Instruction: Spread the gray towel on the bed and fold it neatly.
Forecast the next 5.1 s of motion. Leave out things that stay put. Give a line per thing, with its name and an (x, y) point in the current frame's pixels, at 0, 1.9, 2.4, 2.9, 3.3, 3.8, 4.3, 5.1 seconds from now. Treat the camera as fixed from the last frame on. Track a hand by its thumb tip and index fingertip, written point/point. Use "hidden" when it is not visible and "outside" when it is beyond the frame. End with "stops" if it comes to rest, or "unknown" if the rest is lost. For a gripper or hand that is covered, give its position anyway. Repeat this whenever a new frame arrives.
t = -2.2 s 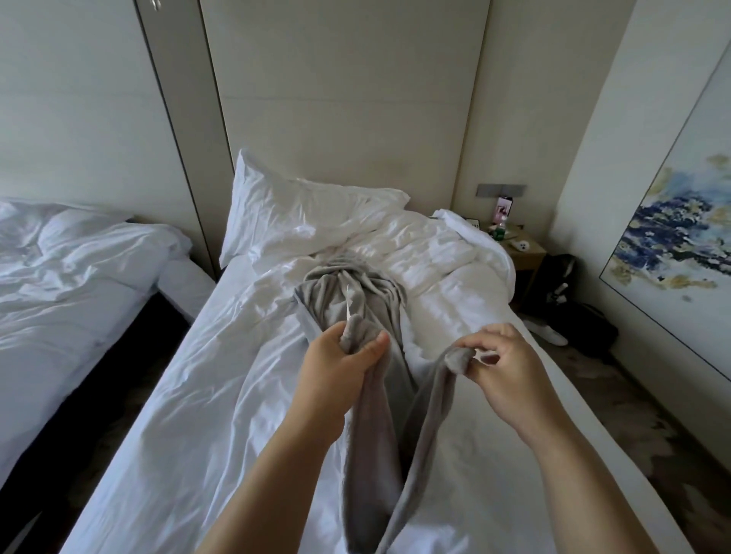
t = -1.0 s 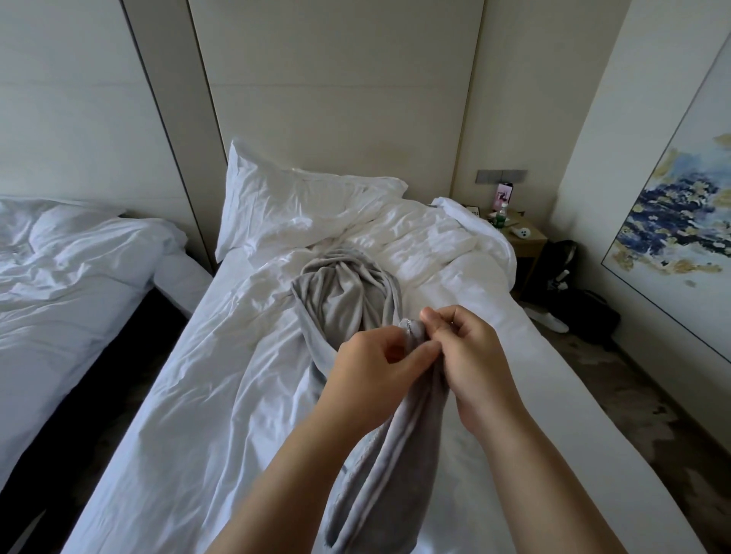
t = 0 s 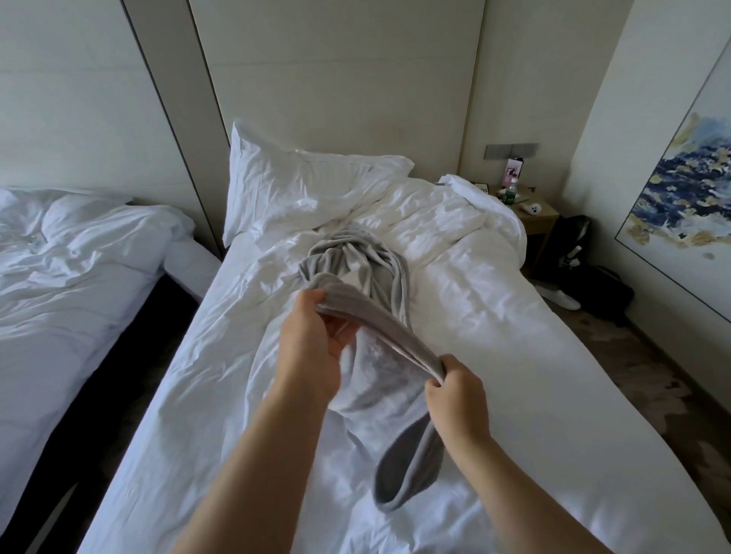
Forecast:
gray towel: (377, 331) (376, 459) (373, 395) outside (402, 137) (391, 389) (392, 480) (405, 533)
left hand: (323, 293)/(341, 288) outside outside outside (224, 132)/(227, 149) (244, 473)/(245, 483) outside outside
right hand: (437, 378)/(435, 374) outside (497, 545)/(496, 551) outside (568, 133)/(562, 132) (543, 498)/(547, 512) outside outside

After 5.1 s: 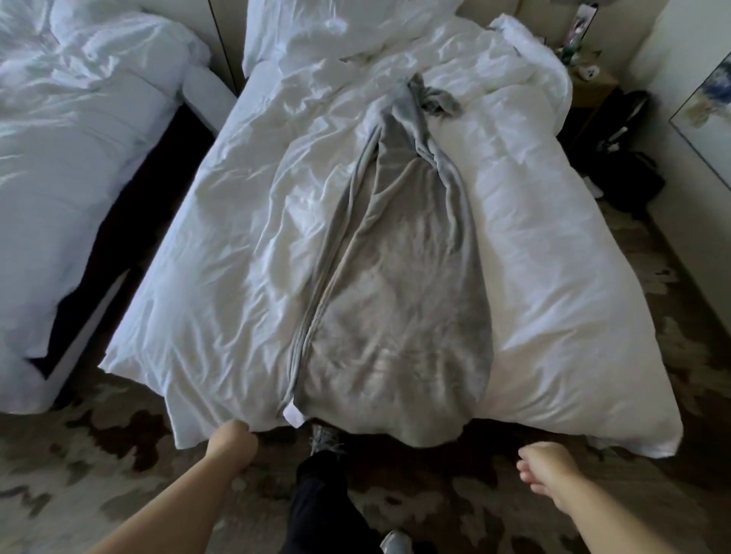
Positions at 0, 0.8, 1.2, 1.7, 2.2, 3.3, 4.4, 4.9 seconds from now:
gray towel: (400, 280) (392, 213) (379, 204) (379, 224) (360, 233) (377, 205) (400, 196) (426, 163)
left hand: (247, 433)/(246, 430) (314, 279)/(311, 271) (291, 276)/(298, 269) (309, 306)/(306, 303) (309, 313)/(308, 324) (296, 291)/(291, 290) (310, 203)/(317, 213) (326, 145)/(332, 147)
right hand: (524, 458)/(518, 464) (340, 265)/(331, 260) (341, 288)/(338, 287) (323, 286)/(321, 291) (298, 280)/(293, 286) (332, 236)/(326, 223) (500, 192)/(492, 192) (535, 106)/(521, 115)

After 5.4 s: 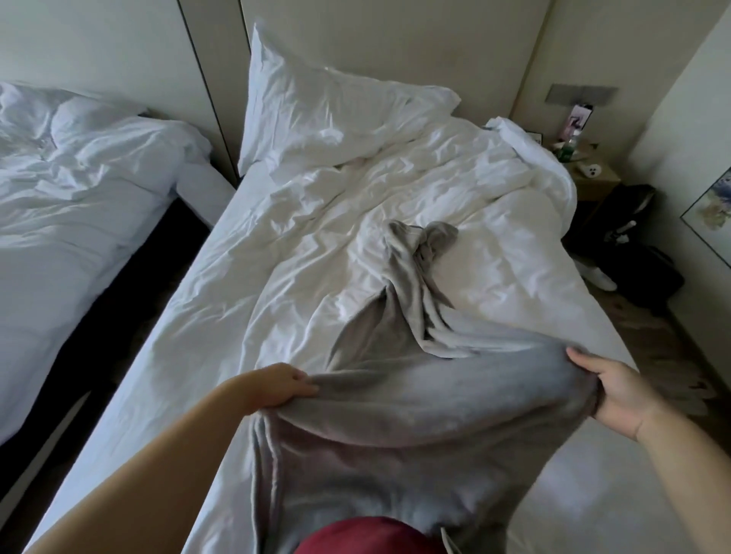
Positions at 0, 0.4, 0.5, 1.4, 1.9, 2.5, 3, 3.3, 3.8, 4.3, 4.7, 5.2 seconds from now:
gray towel: (428, 400) (418, 381) (424, 379) (417, 387) (421, 369) (414, 364) (408, 421) (416, 404) (449, 224) (403, 364) (401, 421) (414, 381)
left hand: (319, 386)/(308, 399) (290, 325)/(299, 332) (286, 309)/(299, 317) (292, 320)/(302, 330) (313, 287)/(317, 291) (313, 321)/(320, 322) (328, 416)/(323, 421) (361, 376)/(355, 391) (317, 98)/(335, 105) (302, 299)/(296, 319) (282, 431)/(280, 440) (363, 317)/(354, 320)
right hand: (562, 350)/(543, 351) (584, 335)/(580, 328) (604, 313)/(597, 309) (565, 376)/(552, 376) (548, 313)/(538, 320) (524, 390)/(516, 394) (506, 464)/(484, 471) (491, 403)/(481, 418) (615, 69)/(598, 80) (523, 378)/(513, 386) (522, 521)/(520, 517) (488, 343)/(495, 327)

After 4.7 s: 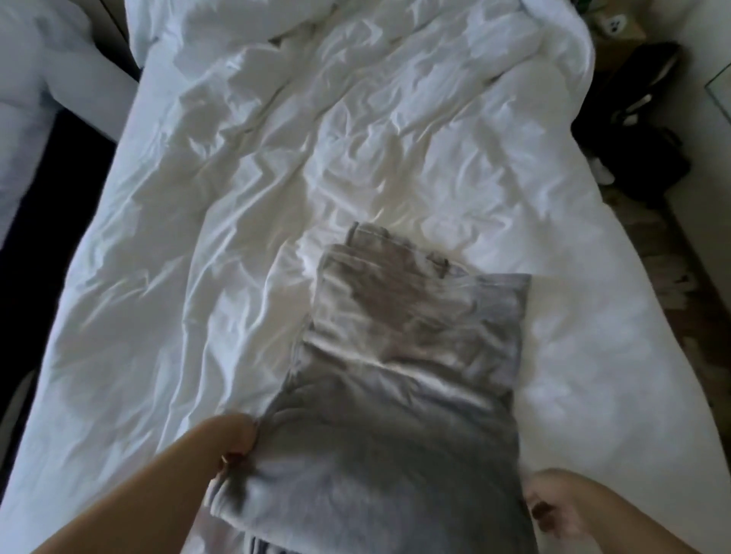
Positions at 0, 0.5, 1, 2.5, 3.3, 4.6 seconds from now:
gray towel: (394, 406) (405, 347) (414, 334) hidden hidden (361, 164)
left hand: (247, 444)/(248, 452) (334, 270)/(323, 273) (365, 234)/(362, 236) unknown
right hand: (535, 498)/(535, 502) (493, 290)/(501, 268) (518, 320)/(539, 321) unknown

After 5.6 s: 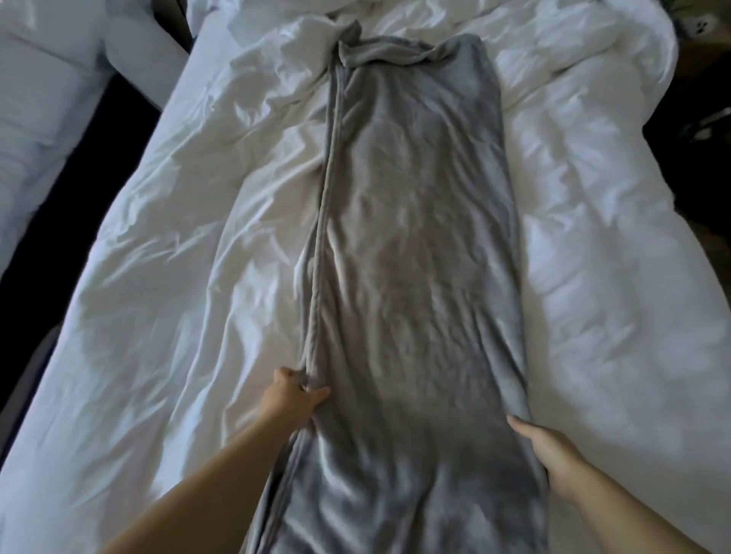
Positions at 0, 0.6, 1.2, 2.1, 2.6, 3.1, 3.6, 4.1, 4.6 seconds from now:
gray towel: (417, 308) (415, 353) (426, 344) (418, 289) (438, 316) outside outside outside outside
left hand: (328, 388)/(300, 381) (319, 466)/(307, 485) (269, 299)/(283, 308) (275, 433)/(271, 453) (238, 502)/(242, 544) outside outside outside outside
right hand: (501, 422)/(499, 438) (531, 492)/(524, 502) (651, 313)/(625, 312) (553, 473)/(540, 436) (610, 462)/(596, 443) outside outside outside outside

